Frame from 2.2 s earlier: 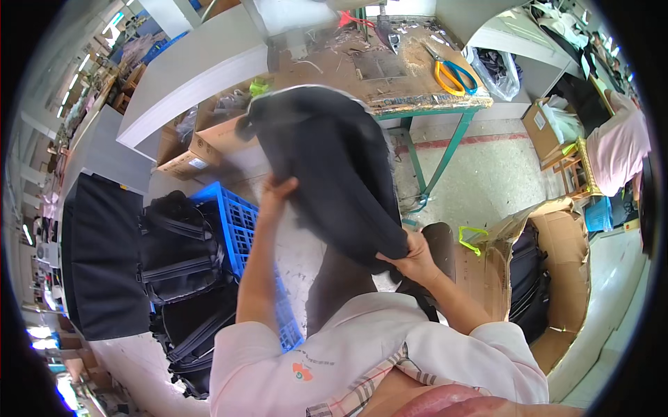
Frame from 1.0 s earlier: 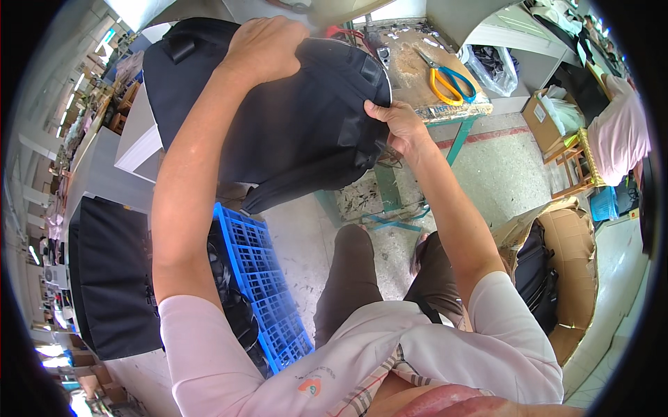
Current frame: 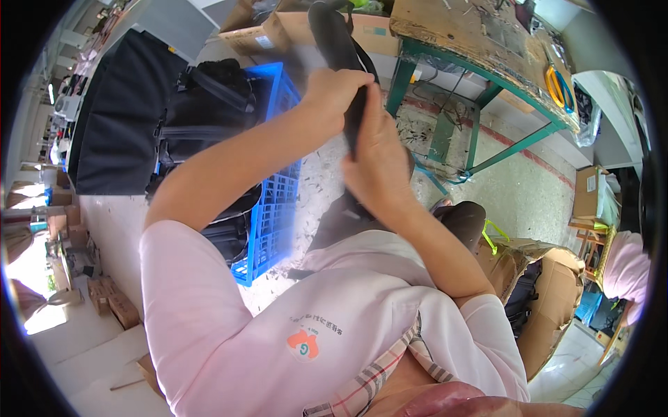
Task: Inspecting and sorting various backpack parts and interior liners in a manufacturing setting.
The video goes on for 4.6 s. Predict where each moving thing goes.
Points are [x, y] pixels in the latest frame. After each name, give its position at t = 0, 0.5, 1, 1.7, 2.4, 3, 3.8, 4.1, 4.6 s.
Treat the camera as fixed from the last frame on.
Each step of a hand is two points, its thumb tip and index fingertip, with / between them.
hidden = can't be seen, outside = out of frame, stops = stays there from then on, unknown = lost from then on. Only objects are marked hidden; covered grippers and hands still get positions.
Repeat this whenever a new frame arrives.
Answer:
black backpack panel with pale lining: [353, 104] [414, 119] [427, 73] [467, 63] [468, 61] [297, 109] [426, 27] [442, 32] [450, 39]
left hand: [367, 76]/[363, 83] [339, 40]/[341, 21] outside outside outside [211, 72]/[211, 52] [310, 46]/[309, 16] [358, 37]/[360, 17] [375, 41]/[378, 23]
right hand: [358, 151]/[379, 91] [506, 181]/[496, 121] [466, 154]/[474, 125] [524, 86]/[517, 90] [530, 80]/[524, 80] [479, 128]/[481, 129] [525, 98]/[524, 89] [532, 85]/[531, 79] [536, 89]/[535, 85]

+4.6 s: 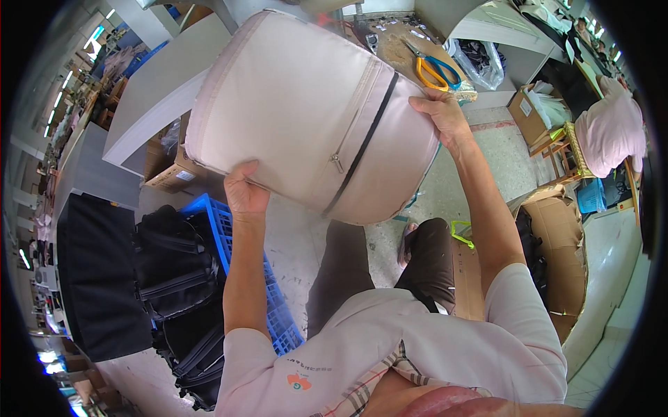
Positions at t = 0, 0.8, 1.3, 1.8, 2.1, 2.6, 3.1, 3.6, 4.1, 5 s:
black backpack panel with pale lining: [308, 120] [305, 119] [340, 152] [248, 251] [167, 385] [225, 326] stops
black backpack panel with pale lining: hidden hidden hidden hidden hidden [532, 307] [529, 308] [529, 306] [545, 294] [366, 332]
left hand: [252, 165]/[248, 142] [249, 171]/[247, 154] [267, 217]/[285, 208] [209, 322]/[193, 315] [187, 398]/[177, 396] [197, 341]/[197, 341] [202, 287]/[201, 290] [244, 281]/[237, 279] [288, 267]/[282, 260] [360, 232]/[355, 215]
right hand: [410, 101]/[408, 96] [397, 80]/[399, 77] [357, 186]/[351, 174] [275, 328]/[253, 316] [341, 244]/[330, 228] [493, 282]/[499, 275] [504, 305]/[514, 314] [506, 304]/[517, 311] [541, 313]/[549, 306] [467, 370]/[445, 360]

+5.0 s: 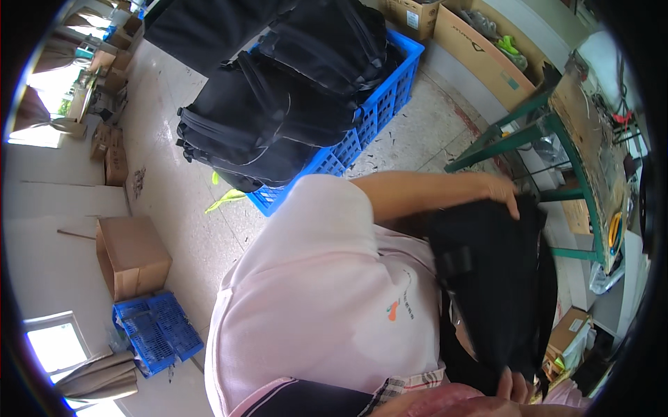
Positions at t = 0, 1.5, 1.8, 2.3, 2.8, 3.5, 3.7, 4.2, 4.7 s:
black backpack panel with pale lining: [491, 281] [599, 123] [603, 121] [626, 212] [593, 161] [595, 171] [607, 173] [587, 190] [600, 183]
right hand: [497, 388]/[504, 364] [606, 183]/[602, 181] [607, 181]/[604, 180] [613, 204]/[609, 204] [587, 204]/[582, 195] [590, 214]/[585, 207] [576, 207]/[571, 194] [570, 229]/[548, 198] [593, 245]/[591, 236]

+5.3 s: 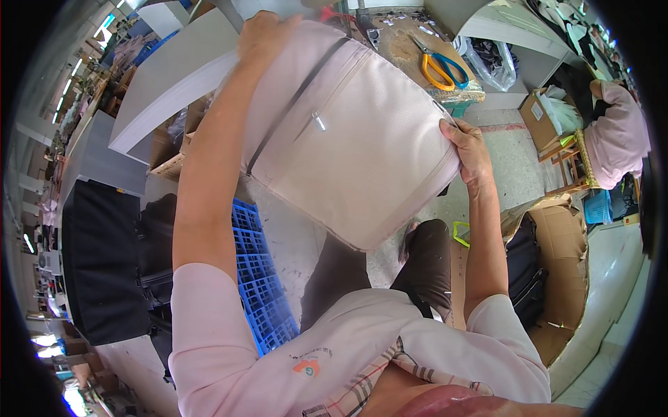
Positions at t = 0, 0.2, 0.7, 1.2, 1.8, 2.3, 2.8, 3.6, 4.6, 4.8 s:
black backpack panel with pale lining: [344, 136] [347, 132] [355, 144] [284, 199] [225, 195] [300, 120] [310, 118] [279, 209] [125, 291] [167, 265]
left hand: [299, 20]/[277, 30] [301, 19]/[280, 29] [328, 25]/[306, 33] [251, 181]/[251, 160] [133, 238]/[148, 210] [211, 162]/[223, 145] [228, 160]/[237, 146] [279, 206]/[295, 199] [110, 322]/[97, 315] [157, 287]/[154, 284]
right hand: [443, 122]/[436, 124] [445, 118]/[438, 119] [455, 142]/[447, 138] [320, 146]/[312, 108] [347, 226]/[345, 230] [399, 89]/[396, 94] [402, 84]/[402, 87] [354, 201]/[357, 187] [339, 250]/[336, 244] [384, 255]/[382, 250]

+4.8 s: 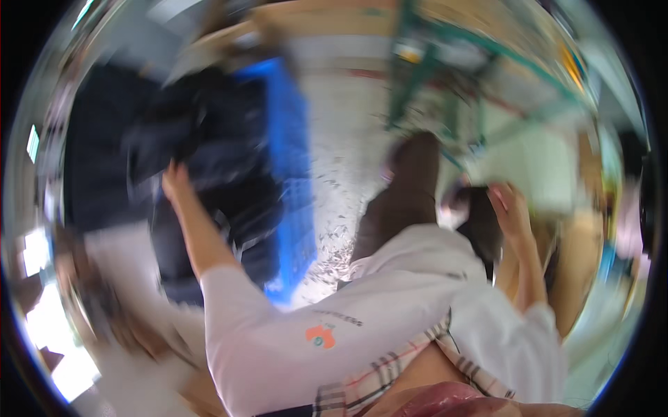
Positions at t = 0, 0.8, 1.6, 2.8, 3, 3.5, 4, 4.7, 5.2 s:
black backpack panel with pale lining: [198, 141] [225, 103] stops
black backpack panel with pale lining: hidden [527, 308] [524, 323] [443, 128] [392, 124] [448, 136] [459, 83] [469, 23] [466, 15]
left hand: [175, 168]/[172, 164] [275, 184]/[275, 182] [443, 170]/[444, 162] [336, 123]/[344, 98] [314, 150]/[314, 134] [272, 114]/[239, 94] [263, 156]/[302, 111] outside outside
right hand: [493, 193]/[492, 187] [517, 305]/[516, 310] [523, 327]/[520, 328] [537, 205]/[506, 188] [508, 223]/[502, 203] [566, 165]/[564, 142] [555, 73]/[552, 65] [546, 44]/[541, 40] [544, 44]/[536, 39]

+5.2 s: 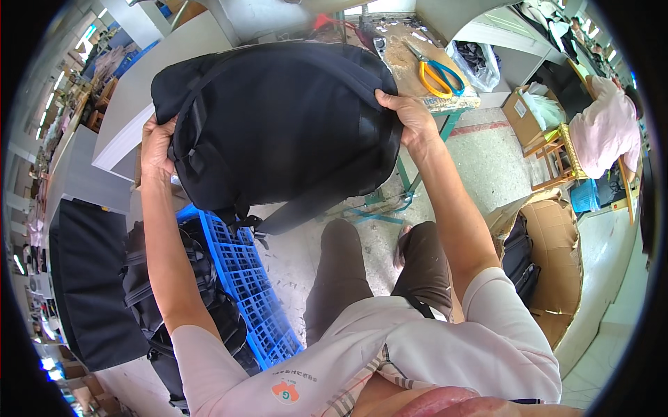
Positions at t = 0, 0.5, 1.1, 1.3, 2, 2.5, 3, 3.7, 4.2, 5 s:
black backpack panel with pale lining: [284, 130] [324, 161] [317, 152] [329, 142] [254, 241] [299, 221] [339, 160] [352, 153] [352, 143] [324, 230]
left hand: [181, 117]/[180, 105] [269, 183]/[240, 111] [226, 135]/[229, 128] [241, 114]/[244, 112] [129, 138]/[173, 82] [241, 102]/[200, 136] [286, 43]/[254, 57] [300, 43]/[271, 55] [283, 36]/[258, 55] [269, 136]/[260, 158]
right hand: [377, 94]/[372, 91] [362, 131]/[352, 111] [378, 138]/[376, 136] [385, 124]/[384, 123] [332, 180]/[318, 178] [399, 225]/[368, 207] [413, 147]/[412, 148] [422, 133]/[424, 131] [416, 119]/[418, 116] [417, 155]/[413, 163]

